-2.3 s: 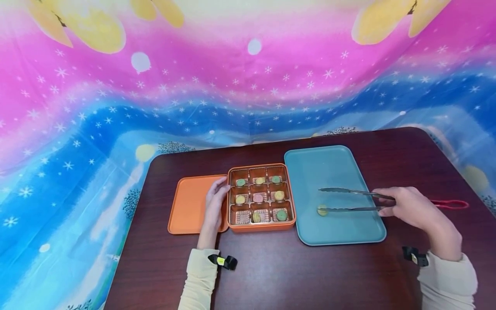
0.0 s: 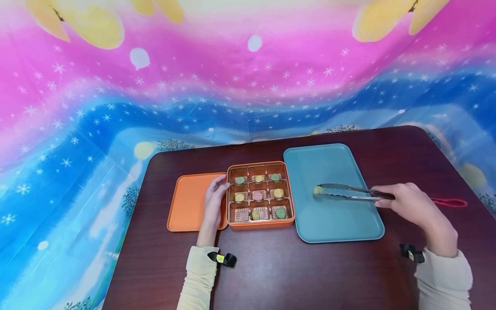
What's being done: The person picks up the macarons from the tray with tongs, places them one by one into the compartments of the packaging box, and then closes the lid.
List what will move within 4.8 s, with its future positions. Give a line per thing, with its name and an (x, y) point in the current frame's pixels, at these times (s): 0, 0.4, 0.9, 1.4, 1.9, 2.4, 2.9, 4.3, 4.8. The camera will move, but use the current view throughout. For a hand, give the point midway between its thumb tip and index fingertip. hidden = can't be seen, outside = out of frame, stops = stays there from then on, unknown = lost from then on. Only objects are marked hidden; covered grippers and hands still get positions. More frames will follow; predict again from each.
metal tongs with red handle: (387, 196) (385, 194) (380, 190) (369, 187) (345, 187) (325, 190) (307, 195) (297, 201) (309, 192)
green macaron: (318, 190) (315, 180) (312, 167) (301, 159) (279, 168) (261, 178) (247, 192) (238, 209) (241, 210)
right hand: (378, 198) (374, 194) (368, 189) (357, 184) (335, 186) (315, 189) (300, 196) (291, 203) (303, 192)

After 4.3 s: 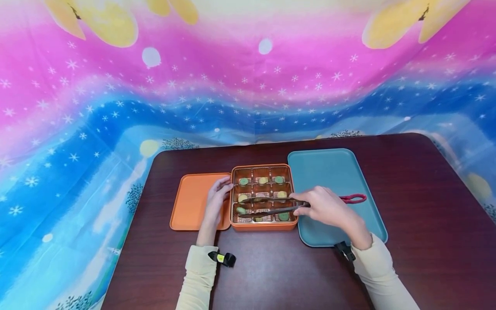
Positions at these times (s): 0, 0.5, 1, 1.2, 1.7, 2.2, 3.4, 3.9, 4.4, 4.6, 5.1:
metal tongs with red handle: (301, 204) (313, 195) (343, 184) (355, 181) (376, 180) (396, 184) (404, 195) (402, 196) (403, 198) stops
left hand: (233, 181) (234, 181) (233, 181) (233, 181) (233, 180) (233, 180) (233, 181) (233, 180) (223, 181) (211, 181) (197, 186)
right hand: (295, 206) (307, 195) (334, 183) (346, 181) (370, 183) (391, 185) (403, 201) (399, 202) (401, 175) (384, 168) (310, 162)

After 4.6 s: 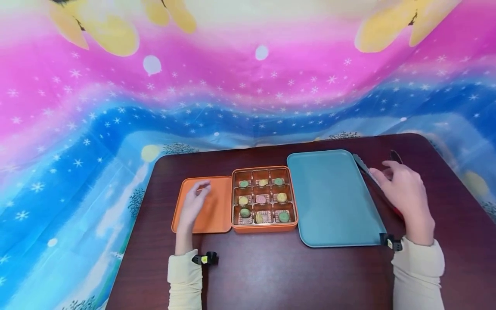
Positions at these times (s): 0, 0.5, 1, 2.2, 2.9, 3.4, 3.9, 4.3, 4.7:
orange square box lid: (202, 205) (202, 205) (202, 205) (197, 208) (189, 212) (186, 213) (182, 213) (184, 207) (195, 201)
left hand: (212, 184) (198, 189) (182, 197) (171, 215) (163, 219) (159, 221) (155, 221) (158, 217) (170, 211)
right hand: (381, 168) (308, 164) (234, 186) (203, 218) (211, 209) (210, 209) (209, 212) (207, 212) (219, 205)

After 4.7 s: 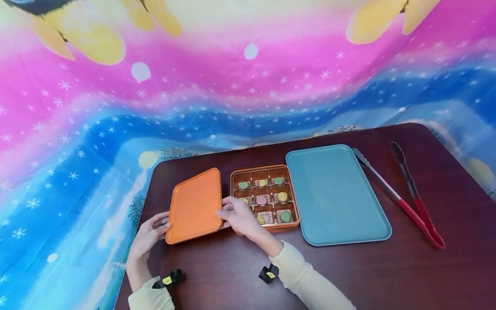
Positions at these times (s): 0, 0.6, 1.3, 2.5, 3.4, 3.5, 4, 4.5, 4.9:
orange square box lid: (195, 206) (214, 193) (229, 182) (247, 174) (260, 163) (261, 163) (257, 161) (257, 170) (258, 171)
left hand: (171, 218) (186, 205) (199, 192) (217, 184) (230, 173) (230, 173) (228, 173) (226, 171) (225, 170)
right hand: (219, 209) (242, 195) (261, 188) (282, 180) (296, 170) (297, 170) (295, 164) (296, 158) (294, 160)

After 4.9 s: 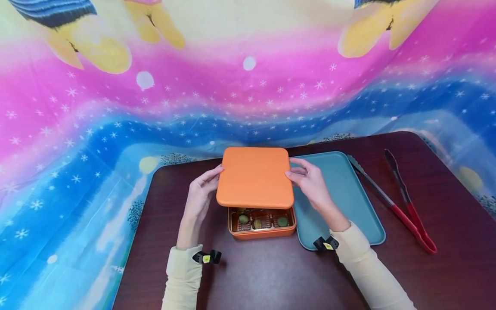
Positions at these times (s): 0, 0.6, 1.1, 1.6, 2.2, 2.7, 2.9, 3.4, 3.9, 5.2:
orange square box lid: (256, 177) (258, 188) (257, 194) (260, 197) stops
left hand: (224, 174) (228, 183) (228, 188) (231, 191) (232, 194) stops
right hand: (290, 165) (288, 174) (286, 179) (288, 182) (289, 182) (288, 181) (288, 181) (287, 182) (286, 184) (288, 189)

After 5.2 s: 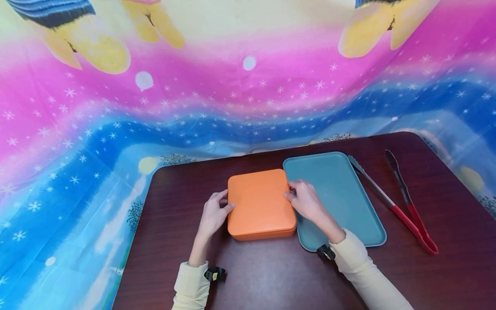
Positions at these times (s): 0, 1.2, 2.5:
left hand: (233, 196) (234, 181) unknown
right hand: (288, 190) (280, 176) unknown

